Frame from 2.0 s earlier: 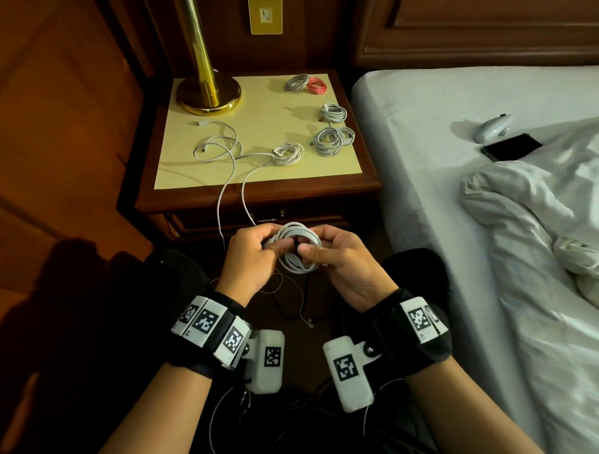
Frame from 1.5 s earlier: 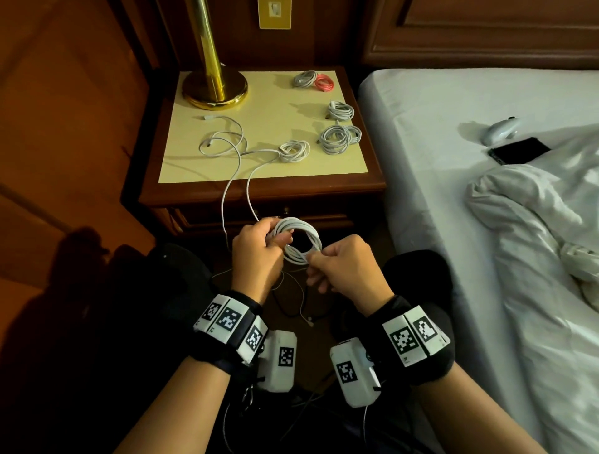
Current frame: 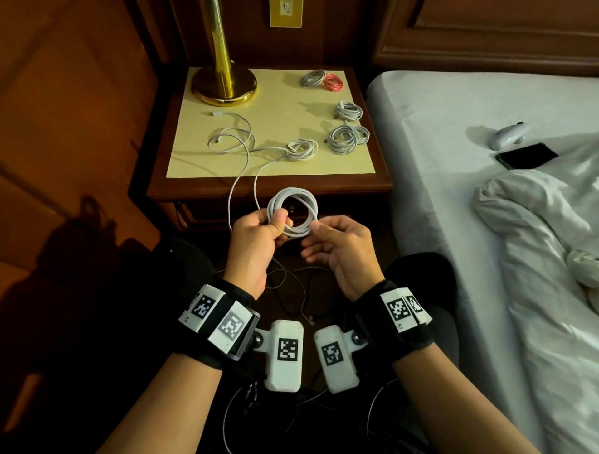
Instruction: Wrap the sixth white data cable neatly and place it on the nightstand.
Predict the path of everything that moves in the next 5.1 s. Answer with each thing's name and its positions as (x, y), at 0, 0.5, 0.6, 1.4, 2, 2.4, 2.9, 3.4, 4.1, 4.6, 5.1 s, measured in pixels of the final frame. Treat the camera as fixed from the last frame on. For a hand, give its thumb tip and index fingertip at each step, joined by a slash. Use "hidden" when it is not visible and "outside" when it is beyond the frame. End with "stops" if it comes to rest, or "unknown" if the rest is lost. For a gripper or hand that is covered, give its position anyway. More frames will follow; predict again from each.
thick white USB cable: (293, 212) (295, 209) (295, 208) (292, 222) (293, 220) (296, 227) (291, 229) (297, 225) (298, 229) (296, 227) (294, 231)
left hand: (281, 211)/(290, 218) (286, 215)/(298, 217) (285, 214)/(297, 216) (282, 219)/(291, 218) (279, 214)/(291, 217) (284, 222)/(285, 215) (290, 229)/(290, 224) (296, 223)/(294, 214) (291, 223)/(293, 221) (288, 226)/(284, 222) (280, 233)/(286, 224)
right hand: (311, 224)/(312, 226) (312, 216)/(306, 217) (311, 215)/(305, 217) (302, 229)/(295, 233) (304, 227)/(295, 231) (306, 232)/(299, 235) (305, 224)/(297, 233) (303, 213)/(299, 230) (322, 209)/(309, 232) (319, 209)/(305, 233) (314, 210)/(300, 230)

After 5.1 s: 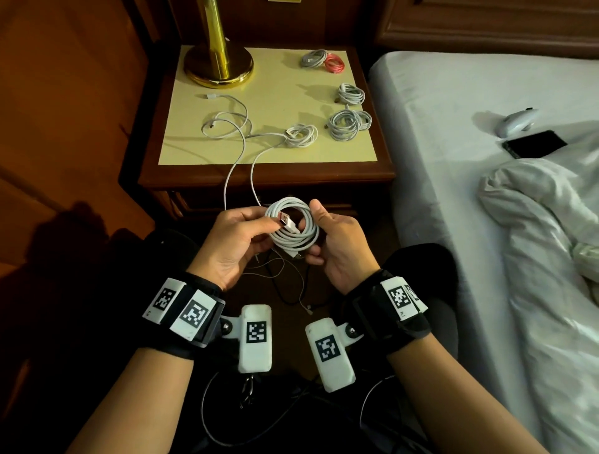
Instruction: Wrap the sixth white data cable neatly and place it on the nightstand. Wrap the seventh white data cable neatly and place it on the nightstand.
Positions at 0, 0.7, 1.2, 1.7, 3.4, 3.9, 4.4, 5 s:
thick white USB cable: (292, 224) (300, 220) (312, 163) (317, 101) hidden hidden hidden (316, 109)
black cable: hidden hidden (299, 290) (299, 290) hidden hidden (321, 264) (308, 251)
left hand: (278, 225)/(284, 216) (288, 226)/(297, 211) (247, 126)/(243, 128) (220, 152)/(202, 136) unknown
right hand: (313, 201)/(299, 222) (321, 197)/(307, 215) (325, 163)/(328, 166) (325, 100)/(327, 99) unknown

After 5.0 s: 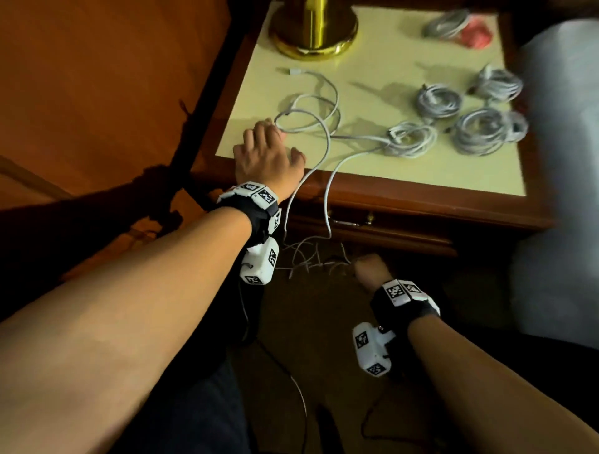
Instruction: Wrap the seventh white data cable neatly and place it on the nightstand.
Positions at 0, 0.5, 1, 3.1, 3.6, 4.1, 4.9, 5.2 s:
white data cable: hidden (348, 251) hidden hidden (254, 16) (267, 94) outside outside
black cable: (379, 290) (367, 283) (421, 11) (383, 26) (371, 83) stops
long thin white cable: (314, 120) (314, 120) (314, 120) (314, 120) (314, 120) (307, 165) (316, 80) (315, 42)
left hand: (294, 151)/(278, 139) (275, 200)/(290, 188) (357, 194)/(369, 201) unknown
right hand: (351, 263)/(351, 263) (409, 221)/(417, 231) unknown

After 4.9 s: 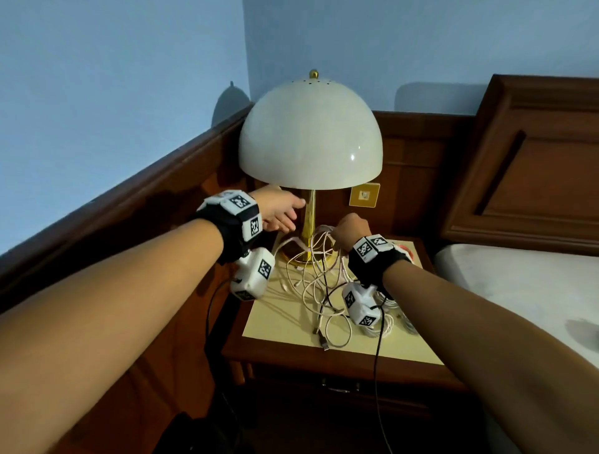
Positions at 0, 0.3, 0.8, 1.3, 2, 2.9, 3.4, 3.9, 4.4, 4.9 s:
white data cable: (314, 257) (314, 220) (347, 221) (370, 187) (367, 173) (434, 162) (376, 206) (429, 185) (431, 288) (400, 407)
long thin white cable: (314, 295) (314, 284) (321, 285) (324, 290) (312, 287) (307, 300) (294, 307) stops
left hand: (304, 202)/(295, 220) (327, 238)/(310, 211) (337, 217)/(322, 196) (326, 248)/(318, 260) (329, 154)/(336, 166) (313, 245)/(308, 252) (352, 143)/(354, 163) (424, 99)/(417, 121) (327, 260)/(332, 283) (298, 394)/(289, 409)
right hand: (331, 230)/(336, 239) (328, 211)/(330, 213) (355, 179)/(352, 185) (433, 112)/(419, 120) (380, 223)/(389, 234) (528, 120)/(511, 133) (423, 276)/(416, 276) (435, 129)/(426, 160) (445, 344)/(458, 343) (462, 413)/(489, 421)

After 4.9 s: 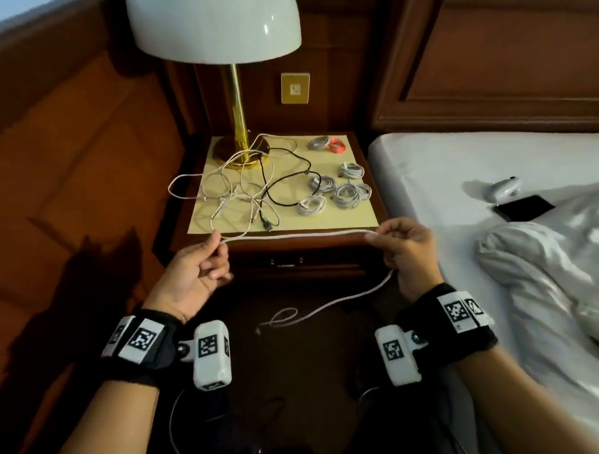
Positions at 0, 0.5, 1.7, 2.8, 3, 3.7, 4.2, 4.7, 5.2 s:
white data cable: (314, 234) (279, 255) (295, 277) (293, 294) (304, 295) (298, 300) (306, 303) (274, 279) (275, 275)
left hand: (224, 233)/(223, 253) (185, 231)/(189, 240) (271, 264)/(273, 284) (277, 260)/(290, 276) (294, 274)/(305, 294) (287, 273)/(300, 289) (306, 274)/(318, 305) (253, 254)/(263, 272) (269, 252)/(283, 268)
right hand: (363, 234)/(381, 233) (333, 278)/(342, 279) (319, 253)/(318, 275) (298, 290)/(308, 311) (318, 265)/(322, 282) (307, 285)/(305, 296) (317, 297)/(303, 301) (313, 294)/(323, 294) (288, 323)/(300, 322)

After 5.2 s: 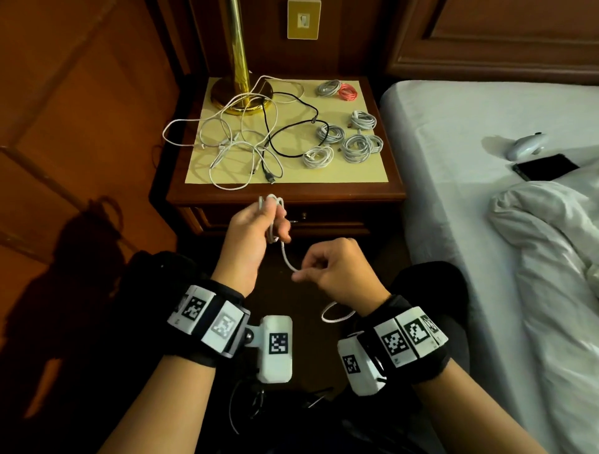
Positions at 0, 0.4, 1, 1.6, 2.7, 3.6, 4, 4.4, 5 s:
white data cable: (278, 225) (300, 246) (272, 216) (272, 213) (282, 32) (300, 69) (298, 91) (310, 116) (310, 138)
left hand: (271, 200)/(286, 217) (299, 225)/(309, 247) (248, 194)/(262, 208) (269, 193)/(282, 208) (275, 7)/(284, 37) (309, 7)/(296, 51) (283, 33)/(290, 67) (280, 72)/(298, 99) (283, 109)/(297, 132)
right hand: (290, 274)/(303, 274) (305, 234)/(328, 233) (334, 238)/(339, 239) (290, 262)/(292, 268) (317, 82)/(333, 87) (309, 41)/(312, 80) (338, 83)/(343, 84) (332, 119)/(319, 122) (319, 143)/(320, 145)

